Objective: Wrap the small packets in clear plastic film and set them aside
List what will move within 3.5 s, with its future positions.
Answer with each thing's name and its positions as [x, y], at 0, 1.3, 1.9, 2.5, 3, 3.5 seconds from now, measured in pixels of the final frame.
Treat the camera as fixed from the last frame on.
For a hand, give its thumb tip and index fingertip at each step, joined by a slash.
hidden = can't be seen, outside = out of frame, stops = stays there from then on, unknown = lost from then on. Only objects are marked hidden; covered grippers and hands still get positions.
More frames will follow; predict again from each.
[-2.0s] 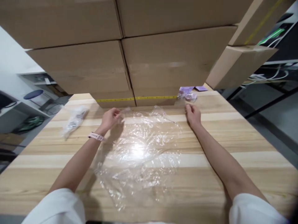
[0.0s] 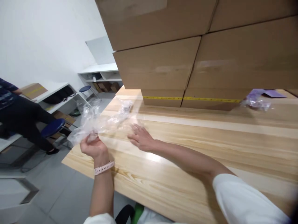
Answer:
clear plastic film sheet: [91, 123] [124, 91] [128, 94] [134, 99] stops
clear plastic film sheet: [123, 112] [164, 146] [187, 133] [189, 149] [202, 151] [215, 156]
small clear packet of dark pieces: hidden [169, 156] [189, 135] [194, 161] [204, 157] [228, 171]
left hand: [88, 134]/[89, 134] [136, 86]/[135, 87] [133, 102]/[134, 99] [178, 137]/[171, 126] [218, 134]/[211, 123] [214, 178]/[229, 163]
right hand: [131, 141]/[128, 137] [172, 176]/[169, 170] [188, 154]/[188, 147] [197, 159]/[196, 148] [224, 140]/[209, 137] [235, 145]/[228, 137]

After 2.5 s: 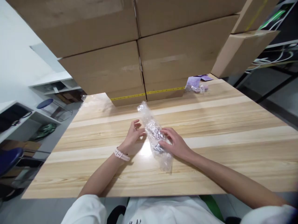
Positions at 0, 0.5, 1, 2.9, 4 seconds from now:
clear plastic film sheet: [155, 136] [166, 132] [175, 132] [197, 130] [158, 147]
small clear packet of reddish pieces: hidden hidden [171, 124] [198, 127] [152, 143]
small clear packet of dark pieces: [158, 143] [163, 137] [178, 142] [201, 143] [201, 143]
left hand: [145, 128]/[139, 121] [168, 117]/[165, 109] [172, 151]/[179, 136] [189, 126]/[190, 123] [122, 158]/[121, 162]
right hand: [160, 141]/[159, 132] [173, 120]/[166, 121] [180, 122]/[177, 118] [232, 147]/[229, 144] [202, 147]/[201, 146]

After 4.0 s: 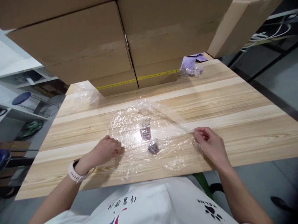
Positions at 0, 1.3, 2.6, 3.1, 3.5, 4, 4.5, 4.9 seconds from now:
small clear packet of reddish pieces: [146, 133] [146, 133] [149, 128] [149, 129] [144, 131] [155, 122] [179, 98] [183, 79]
small clear packet of dark pieces: [153, 147] [156, 141] [155, 126] [156, 123] [156, 121] [157, 117] [183, 99] [211, 82]
left hand: [117, 151]/[116, 155] [142, 120]/[139, 119] [150, 126]/[147, 126] [147, 129]/[146, 129] [139, 125]/[137, 123] [150, 116]/[148, 116] [177, 94]/[176, 88] [200, 96]/[191, 80]
right hand: [195, 132]/[194, 130] [156, 148]/[152, 141] [151, 131]/[147, 117] [152, 127]/[150, 118] [152, 123]/[152, 115] [156, 111]/[151, 114] [176, 100]/[176, 97] [205, 85]/[213, 78]

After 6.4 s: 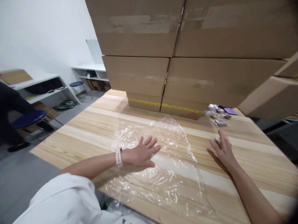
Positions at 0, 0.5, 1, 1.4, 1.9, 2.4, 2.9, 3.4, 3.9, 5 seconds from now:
clear plastic film sheet: [154, 162] [115, 153] [102, 133] [115, 124] hidden hidden hidden hidden hidden hidden
clear plastic film sheet: hidden [120, 102] [120, 102] [120, 102] [120, 102] [121, 107] [121, 111] [156, 145] [154, 139] [155, 149]
stack of purple sachets: hidden [120, 104] [120, 104] [120, 104] [120, 104] [120, 109] [121, 113] [156, 149] [160, 151] [162, 154]
left hand: [157, 166]/[163, 147] [131, 154]/[136, 134] [120, 132]/[121, 132] [121, 138]/[127, 131] unknown
right hand: [211, 140]/[218, 129] [133, 160]/[135, 142] [119, 143]/[127, 129] [121, 134]/[120, 134] [118, 134]/[117, 135] [119, 132]/[117, 135] [119, 135]/[119, 135] [159, 136]/[159, 132] [167, 150]/[168, 150] [168, 154]/[163, 149]

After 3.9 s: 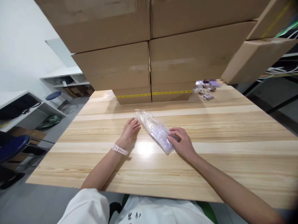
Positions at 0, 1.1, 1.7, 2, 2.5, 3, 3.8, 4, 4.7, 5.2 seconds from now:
clear plastic film sheet: [154, 129] [157, 137] [151, 135] [138, 128] [149, 142] [148, 140] [164, 144] [168, 143] [184, 137] [184, 137]
stack of purple sachets: [162, 138] [164, 140] [151, 142] [141, 128] [140, 132] [146, 139] [148, 140] [152, 139] [158, 142] [157, 140]
left hand: [139, 119]/[137, 117] [157, 141]/[160, 136] [149, 138]/[145, 127] [137, 129]/[131, 123] [136, 131]/[132, 126] [139, 134]/[132, 120] [137, 145]/[138, 139] [159, 151]/[160, 141] [156, 150]/[151, 154] [155, 155]/[154, 153]
right hand: [168, 135]/[169, 135] [170, 139]/[164, 136] [159, 166]/[154, 140] [158, 155]/[155, 137] [170, 150]/[167, 159] [161, 148]/[156, 136] [185, 134]/[181, 132] [189, 135]/[183, 133] [166, 140]/[163, 134] [158, 145]/[160, 131]

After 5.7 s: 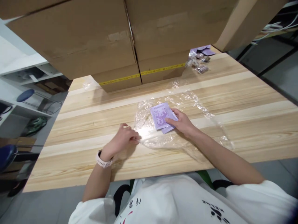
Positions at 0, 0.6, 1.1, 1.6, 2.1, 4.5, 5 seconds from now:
clear plastic film sheet: [179, 121] [172, 129] stops
stack of purple sachets: [163, 117] [164, 116] [166, 119] [170, 119] [231, 82] hidden hidden
left hand: [139, 140]/[137, 144] [157, 122]/[155, 107] [164, 121]/[158, 117] [167, 119]/[164, 116] [212, 97]/[209, 87] [193, 82]/[195, 77] [196, 80]/[199, 77]
right hand: [164, 119]/[165, 110] [170, 120]/[165, 109] [167, 125]/[167, 106] [175, 121]/[170, 122] [235, 83]/[232, 85] [178, 59]/[178, 62] [197, 79]/[195, 75]

